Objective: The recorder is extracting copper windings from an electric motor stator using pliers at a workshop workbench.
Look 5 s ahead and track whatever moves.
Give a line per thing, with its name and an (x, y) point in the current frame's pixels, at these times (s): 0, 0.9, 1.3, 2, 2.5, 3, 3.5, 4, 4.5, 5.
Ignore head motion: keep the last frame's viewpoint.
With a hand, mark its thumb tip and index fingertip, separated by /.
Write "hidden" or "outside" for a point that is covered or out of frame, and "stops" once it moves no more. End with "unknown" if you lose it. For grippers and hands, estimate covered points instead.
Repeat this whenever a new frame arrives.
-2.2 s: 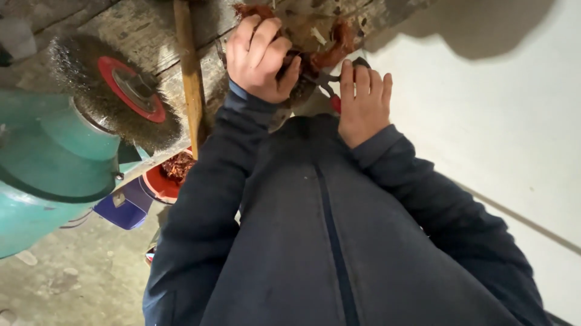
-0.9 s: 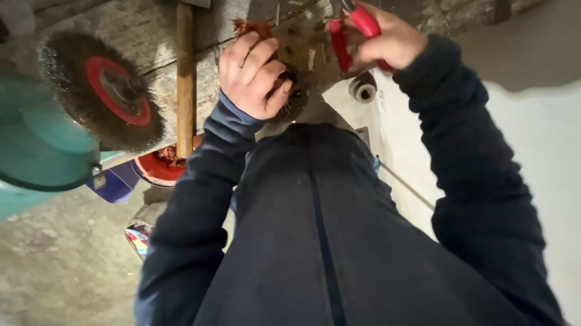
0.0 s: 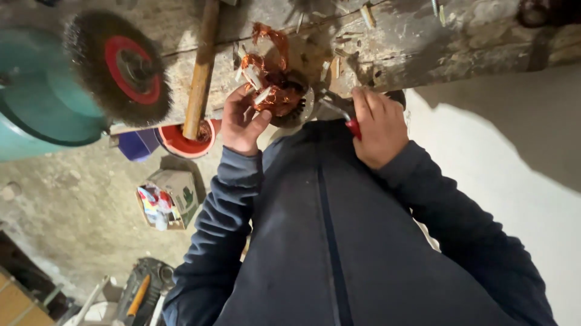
red-handled pliers: (348, 118) (334, 114) (324, 102) (314, 114) (329, 115) (323, 126) (410, 3) outside outside outside
motor stator with copper windings: (287, 98) (277, 96) (274, 103) (282, 90) (297, 89) (294, 81) (293, 73) (275, 84) (274, 82) (285, 84)
looped copper wire bundle: hidden hidden hidden (298, 70) (335, 62) (327, 61) (338, 18) outside outside outside
left hand: (267, 115)/(248, 89) (274, 126)/(265, 114) (285, 138)/(277, 129) (296, 115)/(250, 53) (296, 116)/(286, 51) (300, 106)/(280, 34) (301, 104)/(260, 36) (280, 92)/(241, 44) (263, 106)/(226, 69) (303, 19)/outside
right hand: (355, 131)/(354, 90) (344, 112)/(344, 87) (333, 105)/(330, 83) (326, 135)/(328, 112) (338, 143)/(323, 127) (340, 156)/(320, 139) (412, 33)/(400, 3) outside outside outside

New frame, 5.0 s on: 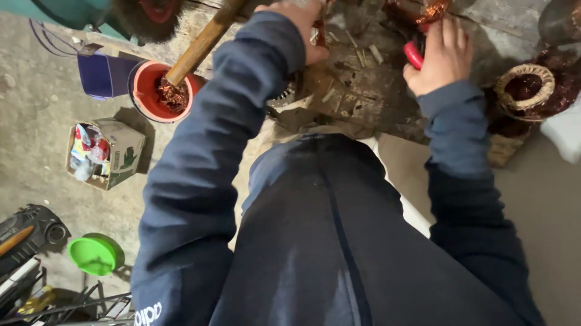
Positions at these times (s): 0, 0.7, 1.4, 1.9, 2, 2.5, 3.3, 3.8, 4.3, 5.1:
red-handled pliers: (413, 45) (377, 62) (377, 62) (377, 62) (377, 62) (377, 62) (377, 62) hidden hidden hidden
motor stator with copper windings: (283, 87) (299, 89) (264, 98) (259, 90) (259, 89) (248, 73) (238, 78) (274, 78) (265, 85) (253, 100)
left hand: (324, 45)/(321, 1) (309, 104)/(295, 59) (270, 121)/(260, 57) (260, 106)/(257, 55) (259, 105)/(255, 56) (244, 72)/(259, 40) (234, 90)/(256, 59) (259, 95)/(267, 71) (266, 105)/(271, 80) (269, 114)/(273, 69)
right hand: (413, 65)/(437, 25) (306, 58)/(298, 49) (237, 79)/(253, 38) (202, 133)/(222, 138) (200, 134)/(219, 137) (146, 27)/(179, 62) (212, 101)/(225, 49) (191, 63)/(204, 9) (255, 104)/(247, 89) (223, 66)/(242, 4)

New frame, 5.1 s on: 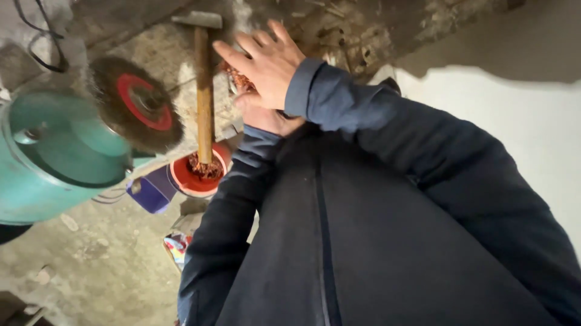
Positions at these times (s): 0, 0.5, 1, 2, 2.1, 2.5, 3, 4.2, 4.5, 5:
red-handled pliers: hidden hidden outside (361, 151) (349, 163) (340, 133) (325, 140) (334, 130) (336, 125) (333, 123)
motor stator with copper windings: (285, 107) (301, 99) (289, 112) (288, 111) (290, 106) (290, 111) (291, 111) (293, 116) (291, 114) (289, 110)
left hand: (305, 106)/(279, 69) (240, 130)/(235, 119) (273, 119)/(262, 84) (290, 138)/(291, 87) (289, 137)/(292, 86) (290, 136)/(294, 87) (294, 138)/(292, 89) (288, 137)/(296, 82) (287, 138)/(294, 84) (292, 110)/(291, 81)
right hand: (243, 102)/(218, 41) (404, 27)/(418, 3) outside (367, 170)/(352, 139) (349, 179)/(337, 153) (351, 144)/(356, 112) (331, 150)/(340, 134) (343, 149)/(325, 117) (342, 146)/(340, 118) (345, 146)/(342, 123)

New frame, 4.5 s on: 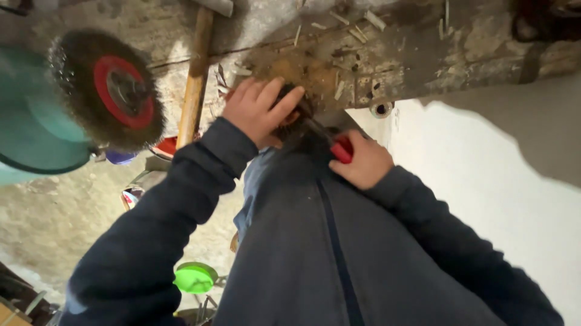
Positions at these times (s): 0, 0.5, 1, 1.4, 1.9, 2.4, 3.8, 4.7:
red-handled pliers: (334, 143) (331, 143) (339, 139) (335, 146) (325, 153) (340, 143) (323, 158) (318, 170)
motor stator with copper windings: (289, 113) (288, 109) (295, 112) (301, 115) (298, 115) (299, 113) (296, 117) (289, 116)
left hand: (277, 139)/(303, 88) (291, 112)/(299, 82) (283, 145)/(307, 86) (288, 146)/(312, 93) (290, 139)/(305, 88) (283, 146)/(306, 95) (280, 145)/(313, 85) (300, 153)/(300, 110)
right hand: (332, 163)/(339, 132) (335, 163)/(339, 137) (343, 158)/(335, 134) (335, 160)/(351, 127) (321, 170)/(331, 148) (344, 171)/(339, 148) (331, 181)/(311, 166) (334, 195)/(291, 157)

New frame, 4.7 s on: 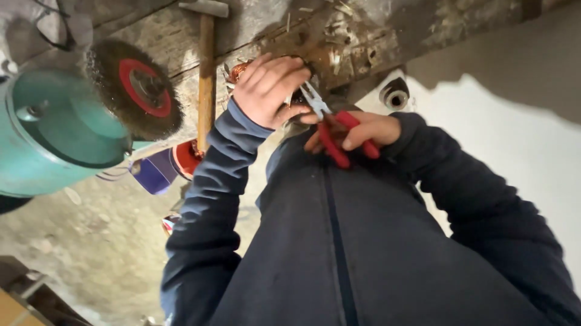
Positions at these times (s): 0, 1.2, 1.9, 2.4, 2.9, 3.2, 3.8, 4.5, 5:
red-handled pliers: (330, 125) (341, 97) (335, 113) (328, 136) (335, 143) (343, 88) (356, 57) outside outside
motor stator with copper windings: (295, 86) (290, 93) (288, 88) (294, 97) (290, 101) (294, 95) (294, 86) (301, 73) (302, 60)
white insulation strip: hidden hidden hidden hidden (289, 111) (268, 65) (265, 19) stops
left hand: (310, 114)/(301, 68) (288, 96)/(281, 79) (295, 118)/(292, 101) (304, 123)/(292, 106) (299, 119)/(294, 101) (301, 123)/(291, 103) (291, 115)/(287, 103) (299, 36)/(268, 36) (285, 85)/(276, 94)
right hand: (350, 143)/(304, 122) (354, 108)/(353, 69) (343, 128)/(344, 103) (339, 160)/(320, 147) (353, 158)/(326, 150) (380, 89)/(332, 87) (380, 71)/(326, 63) (325, 72)/(321, 29) (301, 9)/(307, 6)

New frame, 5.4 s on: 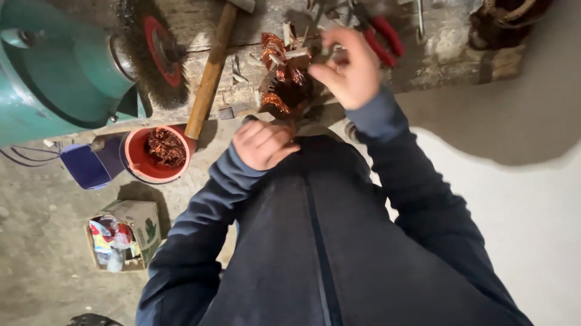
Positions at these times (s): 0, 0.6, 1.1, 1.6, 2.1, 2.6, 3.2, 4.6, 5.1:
red-handled pliers: (374, 31) (374, 31) (374, 31) (386, 36) (406, 75) (353, 110) (327, 112) (314, 124) (314, 125)
motor stator with copper windings: (287, 95) (291, 90) (287, 86) (296, 80) (295, 76) (295, 73) (292, 93) (314, 68) (316, 62)
copper wire strand bundle: (275, 103) (291, 125) (312, 109) (326, 93) (330, 79) (326, 38) (345, 70) (334, 102) (331, 102)
left hand: (296, 146)/(285, 136) (285, 120)/(275, 100) (288, 118)/(277, 100) (300, 110)/(292, 91) (326, 83)/(344, 64) (338, 55)/(342, 48) (351, 86)/(357, 73) (323, 48)/(337, 28) (326, 43)/(333, 23)
right hand: (311, 65)/(325, 48) (292, 149)/(298, 127) (310, 109)/(308, 101) (378, 66)/(408, 23) (409, 100)/(388, 76) (355, 123)/(372, 89) (327, 115)/(352, 87) (311, 145)/(303, 130) (308, 141)/(301, 128)

